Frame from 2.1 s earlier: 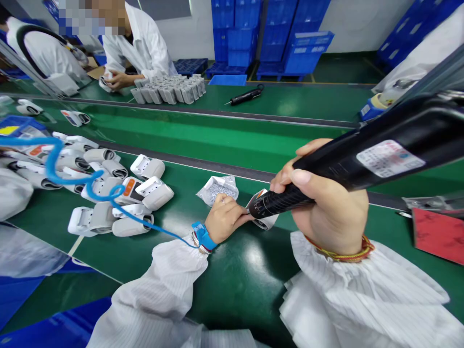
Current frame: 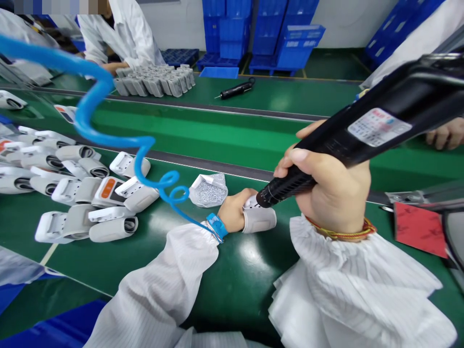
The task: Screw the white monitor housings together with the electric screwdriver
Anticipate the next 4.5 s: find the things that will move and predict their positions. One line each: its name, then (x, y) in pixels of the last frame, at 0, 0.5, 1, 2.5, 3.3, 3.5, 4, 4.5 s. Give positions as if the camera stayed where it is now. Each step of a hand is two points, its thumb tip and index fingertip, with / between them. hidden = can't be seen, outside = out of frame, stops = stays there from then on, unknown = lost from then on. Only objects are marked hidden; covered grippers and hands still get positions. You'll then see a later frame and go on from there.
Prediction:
black electric screwdriver: (341, 140) (343, 138) (337, 140) (342, 138) (335, 134) (333, 133) (345, 131) outside
white wrist monitor with grey cuff: (259, 214) (257, 213) (257, 212) (256, 212) (257, 214) (257, 214) (270, 217) (290, 124)
left hand: (266, 217)/(259, 198) (263, 213)/(258, 196) (262, 213)/(257, 196) (262, 213)/(258, 196) (262, 215)/(259, 198) (262, 214)/(259, 198) (260, 213)/(257, 198) (247, 142)/(242, 135)
right hand: (291, 152)/(296, 140) (295, 146)/(306, 134) (292, 150)/(302, 136) (295, 150)/(306, 135) (292, 144)/(303, 137) (291, 143)/(300, 140) (309, 135)/(310, 130) unknown

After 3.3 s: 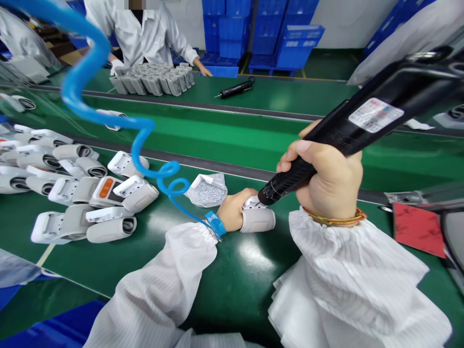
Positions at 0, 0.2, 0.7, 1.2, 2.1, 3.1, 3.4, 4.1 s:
black electric screwdriver: (337, 133) (335, 132) (347, 130) outside (399, 145) (367, 154) (365, 156) (395, 161)
white wrist monitor with grey cuff: (257, 215) (258, 215) (273, 218) (292, 123) stops
left hand: (262, 215)/(259, 198) (262, 214)/(258, 198) (260, 213)/(257, 198) (246, 141)/(242, 135) (213, 191)/(210, 194) (240, 208)/(236, 209) (240, 210)/(238, 210) (216, 194)/(217, 186)
right hand: (294, 143)/(304, 136) (292, 142)/(302, 140) (311, 134)/(312, 129) unknown

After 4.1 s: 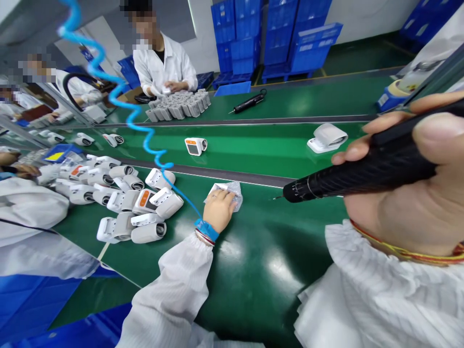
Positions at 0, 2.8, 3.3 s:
black electric screwdriver: (384, 162) (375, 179) (333, 154)
white wrist monitor with grey cuff: (196, 146) (272, 222) (268, 221)
left hand: (234, 202)/(235, 195) (273, 227)/(276, 211) (274, 227)/(276, 211)
right hand: (417, 124)/(421, 104) (389, 119)/(361, 138) (302, 155)/(305, 149)

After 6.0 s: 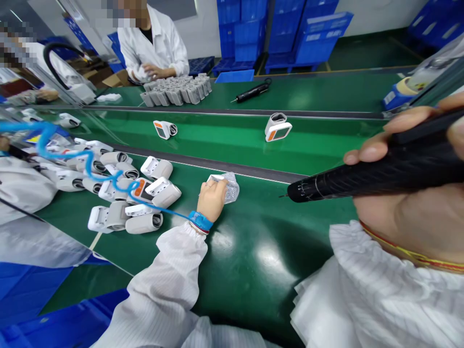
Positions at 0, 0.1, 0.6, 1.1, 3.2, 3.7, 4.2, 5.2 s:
black electric screwdriver: (395, 166) (395, 166) (346, 163) (338, 164) hidden hidden (362, 157) (359, 135)
white wrist monitor with grey cuff: (165, 130) (165, 130) (165, 130) (165, 130) (395, 275) (385, 286) (275, 204) (282, 214)
left hand: (226, 187)/(228, 184) (230, 189)/(232, 186) (258, 213)/(257, 207) (259, 215)/(256, 210) (319, 249)/(306, 232) (344, 270)/(330, 244) (264, 213)/(271, 200) (270, 216)/(275, 202)
right hand: (435, 118)/(455, 101) (423, 126)/(439, 110) (311, 157)/(318, 153) (305, 159)/(312, 152) unknown

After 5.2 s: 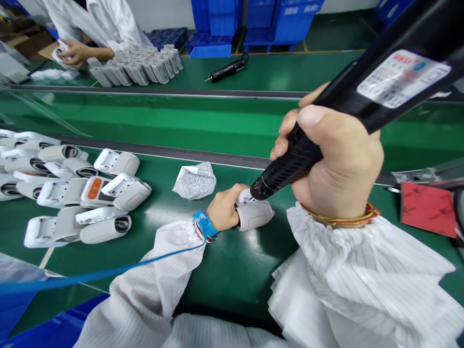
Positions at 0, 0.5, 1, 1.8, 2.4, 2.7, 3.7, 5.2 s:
black electric screwdriver: (341, 106) (341, 106) (346, 101) (331, 100) (340, 108) (335, 108) (338, 113) (397, 135)
white wrist monitor with grey cuff: (254, 211) (254, 212) (254, 213) (239, 206) (262, 179) (245, 105) stops
left hand: (248, 206)/(252, 191) (250, 206)/(252, 192) (249, 207)/(251, 192) (236, 200)/(236, 189) (244, 178)/(241, 171) (238, 133)/(224, 125) (201, 183)/(203, 185) (143, 196)/(118, 173)
right hand: (297, 111)/(305, 112) (298, 110)/(305, 111) (309, 107)/(306, 108) (305, 102)/(301, 104) (318, 100)/(332, 103) (314, 100)/(325, 104) (313, 96)/(329, 100) unknown

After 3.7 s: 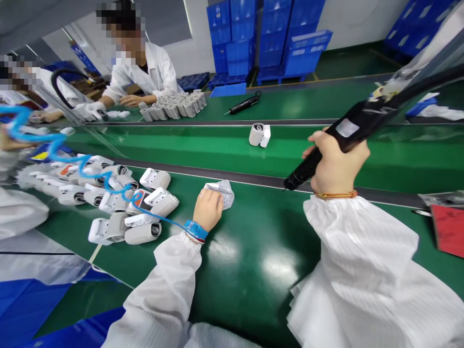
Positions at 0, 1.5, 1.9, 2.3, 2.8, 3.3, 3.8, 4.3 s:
black electric screwdriver: (335, 143) (350, 164) (389, 167) (435, 166) (335, 153) (323, 156) (318, 157) (316, 156)
white wrist monitor with grey cuff: (162, 202) (163, 202) (219, 239) (270, 212) (271, 220) stops
left hand: (221, 197)/(222, 200) (172, 207)/(157, 186) (224, 250)/(216, 217) (271, 229)/(267, 194) (272, 233)/(268, 201) stops
right hand: (313, 131)/(327, 134) (337, 145)/(336, 137) (391, 148)/(381, 133) (375, 155)/(383, 140) (302, 153)/(305, 154) (293, 155)/(295, 156) (287, 155)/(290, 159) (286, 155)/(290, 157)

